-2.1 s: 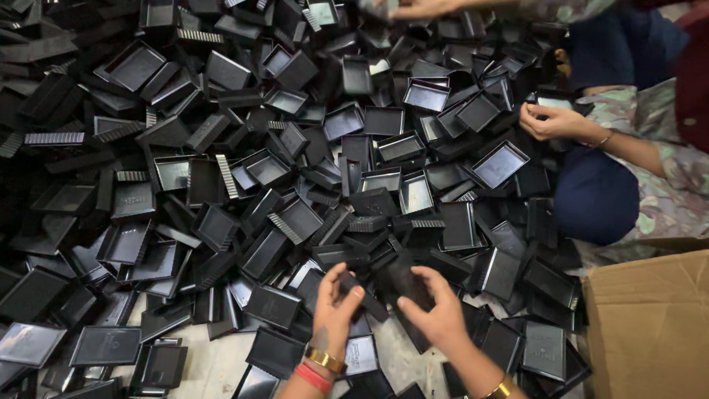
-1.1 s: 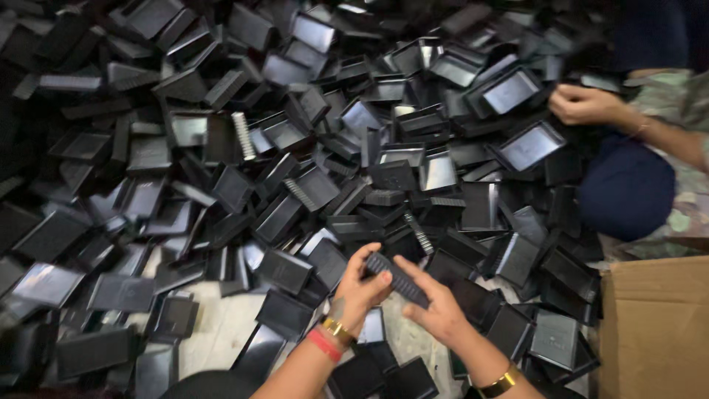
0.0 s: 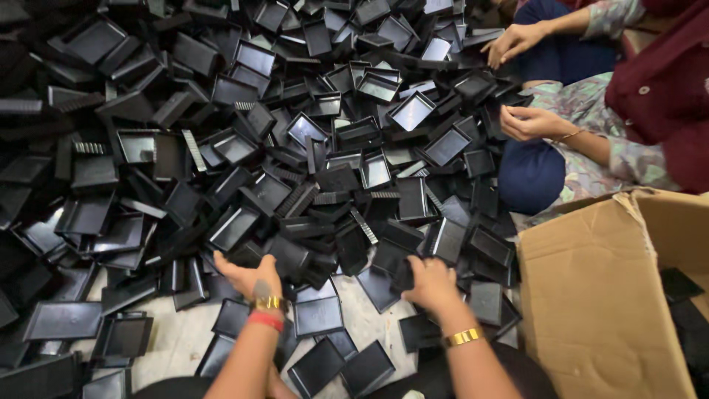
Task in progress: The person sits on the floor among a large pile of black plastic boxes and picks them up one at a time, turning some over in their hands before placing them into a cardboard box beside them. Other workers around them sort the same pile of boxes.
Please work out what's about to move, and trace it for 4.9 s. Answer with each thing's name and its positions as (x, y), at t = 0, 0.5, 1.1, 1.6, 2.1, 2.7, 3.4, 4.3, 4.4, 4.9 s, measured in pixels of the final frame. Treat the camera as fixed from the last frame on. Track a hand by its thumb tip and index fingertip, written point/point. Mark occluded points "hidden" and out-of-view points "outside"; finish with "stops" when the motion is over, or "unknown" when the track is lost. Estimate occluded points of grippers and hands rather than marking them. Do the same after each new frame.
black ribbed plastic box: (403, 274) (341, 231) (345, 249) hidden hidden hidden hidden hidden hidden hidden
black ribbed plastic box: hidden hidden hidden (299, 212) (276, 217) (267, 200) (315, 219) (496, 177) (577, 205) hidden
black plastic lid: hidden hidden hidden (376, 255) (390, 227) (363, 253) (375, 235) hidden hidden hidden
left hand: (272, 236)/(196, 230) (347, 242)/(326, 217) (352, 244)/(328, 218) (300, 242)/(291, 196) (297, 251)/(293, 194) (285, 204)/(257, 181) (318, 223)/(302, 191) (332, 234)/(315, 205) (333, 247)/(322, 210) (317, 246)/(308, 212)
right hand: (400, 282)/(409, 247) (344, 241)/(346, 216) (340, 267)/(342, 243) (501, 220)/(491, 197) (386, 225)/(399, 198) (355, 263)/(360, 247) (369, 243)/(374, 216) (492, 211)/(494, 199) (569, 242)/(567, 226) (371, 233)/(381, 218)

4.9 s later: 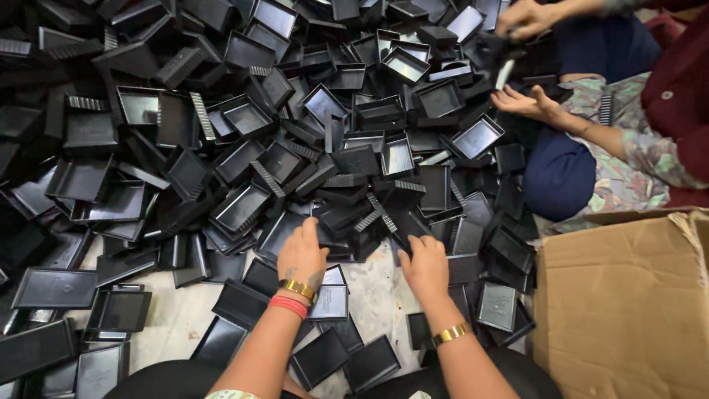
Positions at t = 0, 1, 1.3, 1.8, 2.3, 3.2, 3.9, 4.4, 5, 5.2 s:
black ribbed plastic box: (412, 231) (423, 228) (396, 231) (379, 245) (372, 243) (373, 248) (419, 266) (632, 274) hidden hidden
black plastic lid: hidden (339, 225) (331, 221) (360, 240) hidden hidden hidden hidden hidden hidden
left hand: (331, 250)/(324, 212) (344, 263)/(319, 206) (340, 240)/(316, 194) (373, 265)/(342, 206) (377, 270)/(359, 216) (371, 258)/(355, 219) (410, 306)/(398, 252) (367, 267)/(355, 230) (374, 245)/(351, 212) (338, 222)/(336, 215)
right hand: (392, 243)/(404, 227) (409, 227)/(431, 205) (407, 239)/(406, 219) (394, 256)/(387, 236) (384, 263)/(383, 232) (376, 277)/(389, 233) (460, 222)/(425, 244) (580, 240)/(588, 241) (361, 262)/(361, 234) (357, 266)/(355, 231)

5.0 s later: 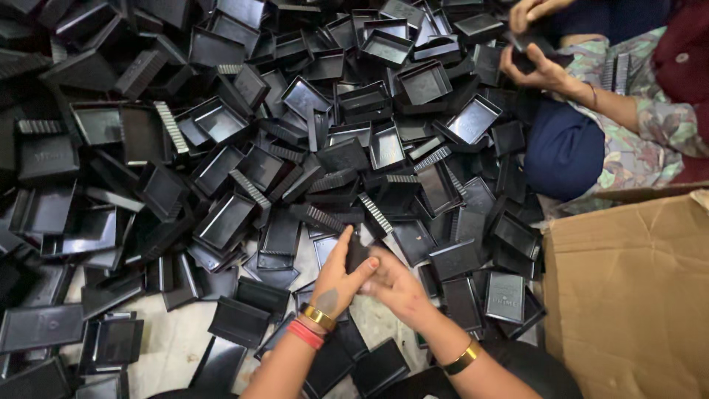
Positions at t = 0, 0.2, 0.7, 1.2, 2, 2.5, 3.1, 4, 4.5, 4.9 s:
black ribbed plastic box: (357, 253) (369, 252) (403, 253) (384, 259) (378, 250) hidden hidden hidden hidden hidden
black plastic lid: hidden (331, 272) (373, 270) (363, 263) hidden hidden hidden hidden hidden hidden
black ribbed plastic box: (321, 218) (321, 218) (321, 218) (321, 218) (321, 218) (341, 227) (286, 228) stops
black ribbed plastic box: hidden hidden hidden hidden hidden hidden (435, 227) (417, 224) (394, 238) (396, 235)
black plastic lid: hidden hidden hidden hidden hidden (347, 255) (345, 252) (343, 247) (363, 250) (364, 256)
left hand: (374, 250)/(346, 216) (332, 228)/(331, 218) (380, 261)/(385, 235) (364, 253)/(362, 228) (347, 234)/(328, 213) (334, 235)/(329, 212) (361, 259)/(366, 247) (348, 255)/(351, 233) (365, 238)/(352, 208) (369, 246)/(356, 218)
right hand: (361, 273)/(359, 240) (359, 273)/(352, 236) (417, 215)/(400, 220) (382, 247)/(379, 221) (398, 259)/(392, 252) (443, 262)/(456, 233) (410, 215)/(421, 208) (414, 208)/(403, 205) (395, 218)/(376, 204) (391, 213)/(382, 195)

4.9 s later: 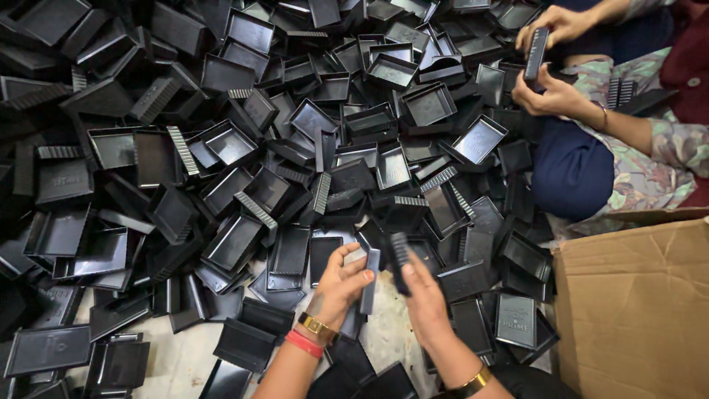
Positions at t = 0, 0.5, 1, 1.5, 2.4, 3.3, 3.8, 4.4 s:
black ribbed plastic box: (401, 263) (375, 273) (431, 237) hidden hidden hidden hidden hidden
black ribbed plastic box: hidden hidden hidden hidden (390, 273) (399, 277) (416, 256) (388, 265)
black plastic lid: hidden (324, 259) (326, 254) (342, 252) (379, 282) hidden hidden hidden
left hand: (373, 270)/(361, 241) (372, 272)/(351, 239) (356, 259)/(334, 233) (356, 273)/(342, 238) (378, 273)/(353, 248) (381, 271)/(372, 247) (359, 286)/(355, 247) (381, 264)/(371, 229)
right hand: (396, 240)/(386, 220) (366, 255)/(367, 222) (448, 251)/(445, 236) (392, 274)/(408, 226) (385, 267)/(379, 235) (387, 291)/(415, 242) (408, 252)/(407, 237) (383, 275)/(392, 235)

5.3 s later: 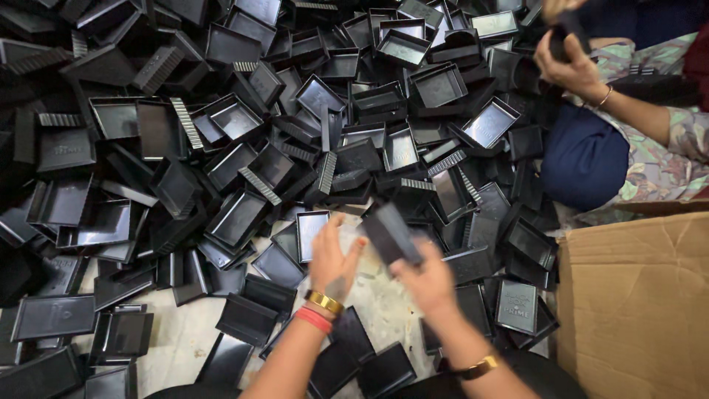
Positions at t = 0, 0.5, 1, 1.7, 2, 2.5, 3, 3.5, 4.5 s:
black ribbed plastic box: hidden (413, 267) (414, 255) (420, 254) (409, 253) (380, 261) (699, 268) hidden hidden
black plastic lid: (314, 235) (314, 235) (314, 235) (346, 243) (368, 246) hidden hidden hidden hidden
black plastic lid: (278, 267) (278, 267) (278, 267) (278, 267) (278, 267) (278, 267) (290, 265) (344, 224) (338, 237)
left hand: (372, 227)/(341, 198) (404, 269)/(401, 236) (323, 227)/(315, 188) (371, 268)/(376, 223) (376, 260)/(356, 229) (393, 243)/(358, 220) (326, 243)/(311, 220) (366, 234)/(345, 206) (352, 238)/(331, 201)
right hand: (388, 257)/(402, 225) (410, 260)/(415, 225) (414, 227)/(408, 222) (417, 228)/(412, 218) (413, 228)/(402, 213) (364, 273)/(371, 225) (686, 265)/(645, 218) (441, 221)/(478, 188) (434, 238)/(479, 205)

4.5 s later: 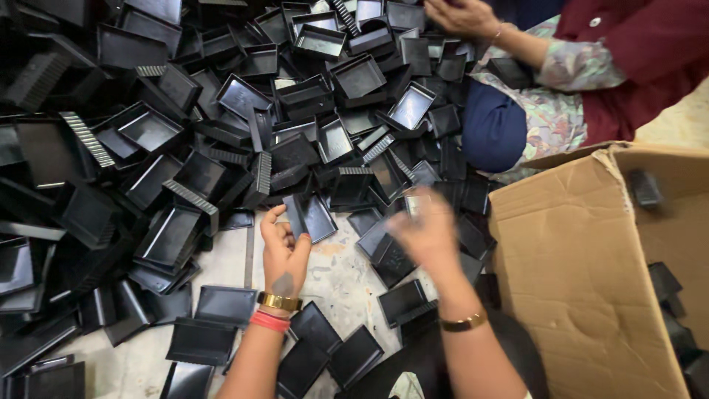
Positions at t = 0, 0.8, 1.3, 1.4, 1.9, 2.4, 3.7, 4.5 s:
black plastic lid: (295, 217) (315, 226) hidden hidden hidden hidden hidden hidden
black ribbed plastic box: hidden (378, 226) (337, 239) (342, 234) hidden hidden hidden hidden
black plastic lid: hidden hidden hidden hidden (334, 300) (328, 254) (279, 250) hidden
black ribbed plastic box: hidden hidden hidden hidden hidden hidden (422, 232) (352, 228)
left hand: (307, 228)/(280, 196) (334, 236)/(306, 208) (345, 227)/(315, 206) (334, 210)/(314, 193) (322, 265)/(331, 251) (338, 297)/(335, 228) (277, 261)/(268, 228) (346, 234)/(326, 197)
right hand: (383, 213)/(417, 177) (370, 208)/(361, 188) (327, 260)/(325, 220) (333, 246)/(338, 215) (452, 206)/(447, 203) (394, 223)/(424, 197) (405, 232)/(430, 180) (362, 242)/(355, 211)

